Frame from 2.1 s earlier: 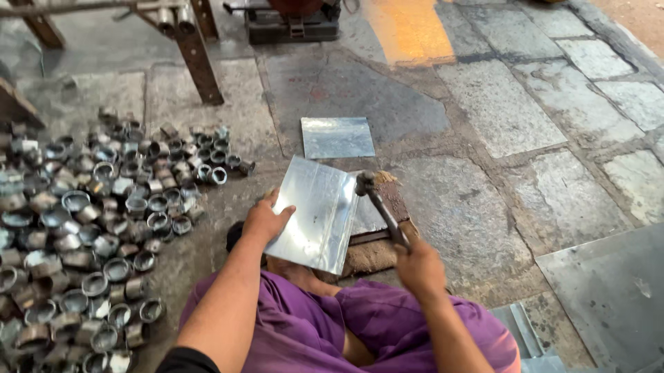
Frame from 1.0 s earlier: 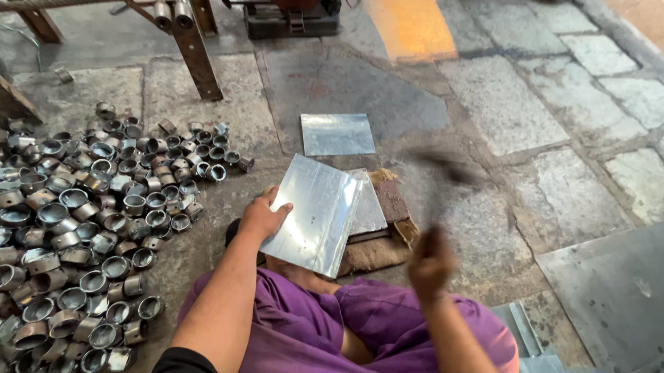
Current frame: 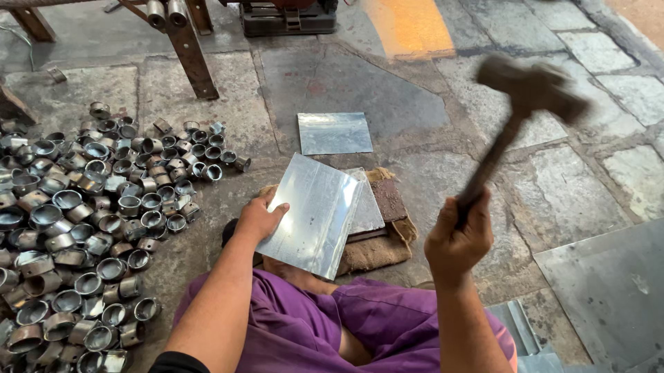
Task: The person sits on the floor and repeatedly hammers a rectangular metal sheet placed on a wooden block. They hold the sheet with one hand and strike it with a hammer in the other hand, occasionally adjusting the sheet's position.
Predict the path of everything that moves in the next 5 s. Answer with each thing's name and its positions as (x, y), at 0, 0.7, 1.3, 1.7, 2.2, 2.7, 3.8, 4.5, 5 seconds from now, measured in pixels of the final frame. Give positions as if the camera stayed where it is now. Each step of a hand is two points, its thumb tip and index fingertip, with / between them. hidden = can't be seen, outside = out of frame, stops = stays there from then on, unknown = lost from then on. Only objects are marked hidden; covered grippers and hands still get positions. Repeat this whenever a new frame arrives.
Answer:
shiny rectangular metal sheet: (310, 214) (308, 213) (310, 210) (312, 211) (308, 207) (310, 208) (301, 195) stops
ball-peen hammer: (501, 145) (378, 197) (497, 180) (395, 190) (397, 198) (402, 198) (426, 203) (373, 225) (375, 231)
left hand: (287, 206)/(273, 188) (284, 207)/(275, 189) (286, 204)/(278, 196) (287, 205)/(276, 184) (284, 200)/(283, 186) (280, 201)/(279, 191) (270, 192)/(269, 189) stops
right hand: (448, 204)/(468, 188) (390, 231)/(396, 212) (471, 193)/(473, 186) (394, 208)/(401, 190) (393, 219)/(404, 199) (399, 213)/(405, 197) (409, 218)/(413, 207) (372, 235)/(381, 223) (377, 246)/(385, 234)

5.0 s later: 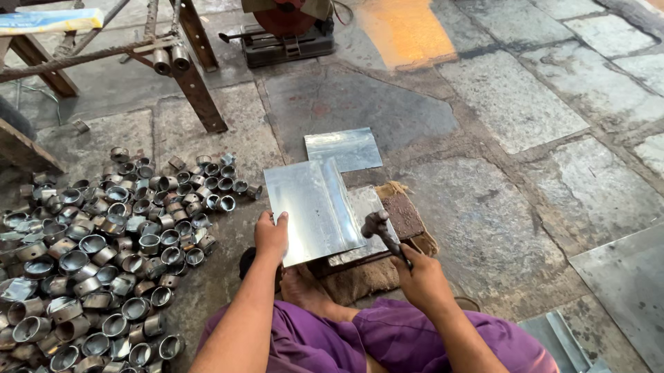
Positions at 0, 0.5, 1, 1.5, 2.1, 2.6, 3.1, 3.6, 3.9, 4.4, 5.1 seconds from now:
shiny rectangular metal sheet: (312, 210) (307, 186) (341, 230) (313, 213) (310, 206) (316, 208) (317, 209) (319, 212) (322, 214) (323, 218) (324, 221)
ball-peen hammer: (392, 243) (417, 247) (431, 257) (491, 225) (424, 219) (402, 221) (397, 226) (385, 233) (467, 224) (473, 219) (380, 232)
left hand: (285, 213)/(279, 215) (284, 204)/(279, 193) (286, 219)/(281, 205) (297, 215)/(280, 209) (297, 209)/(271, 194) (303, 209)/(274, 194) (305, 210)/(272, 193) (305, 213)/(274, 197) (307, 217)/(286, 202) stops
right hand: (395, 259)/(403, 246) (414, 250)/(410, 256) (424, 245)/(420, 247) (482, 244)/(486, 239) (425, 240)/(429, 220) (403, 240)/(409, 219) (399, 246)/(404, 227) (393, 244)/(399, 226) (437, 234)/(441, 223) (441, 234)/(447, 219) (391, 238)/(396, 221)

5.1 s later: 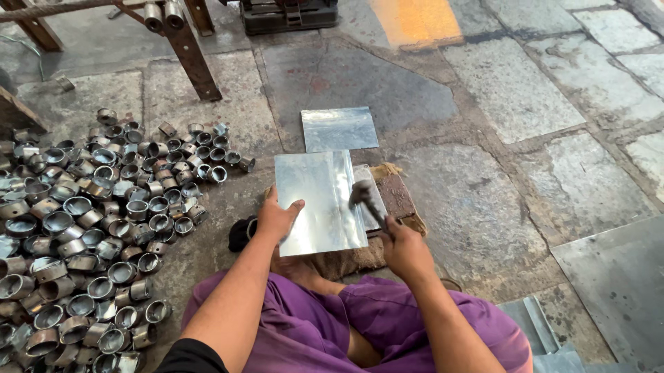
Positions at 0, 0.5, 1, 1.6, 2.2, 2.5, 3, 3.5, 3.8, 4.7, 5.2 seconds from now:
shiny rectangular metal sheet: (320, 202) (321, 206) (323, 212) (320, 215) (319, 221) (317, 220) (317, 222) (315, 225) (314, 221) (294, 61) (341, 92)
ball-peen hammer: (377, 216) (379, 207) (396, 204) (389, 200) (403, 183) (417, 196) (413, 187) (395, 181) (385, 179) (382, 222) (382, 222)
left hand: (302, 202)/(281, 184) (302, 207)/(284, 190) (307, 212)/(281, 192) (305, 215)/(282, 191) (305, 218)/(284, 187) (302, 219)/(286, 196) (301, 221)/(282, 195) (299, 221)/(284, 200) (295, 220)/(283, 199) (313, 90)/(290, 71) (325, 173)/(319, 160)
right hand: (387, 222)/(393, 205) (393, 217)/(395, 199) (392, 219)/(391, 199) (390, 217)/(392, 205) (404, 208)/(410, 190) (408, 206)/(415, 193) (402, 204)/(414, 185) (388, 200)/(396, 183) (384, 208)/(388, 193) (376, 226)/(387, 213) (374, 229)/(386, 213)

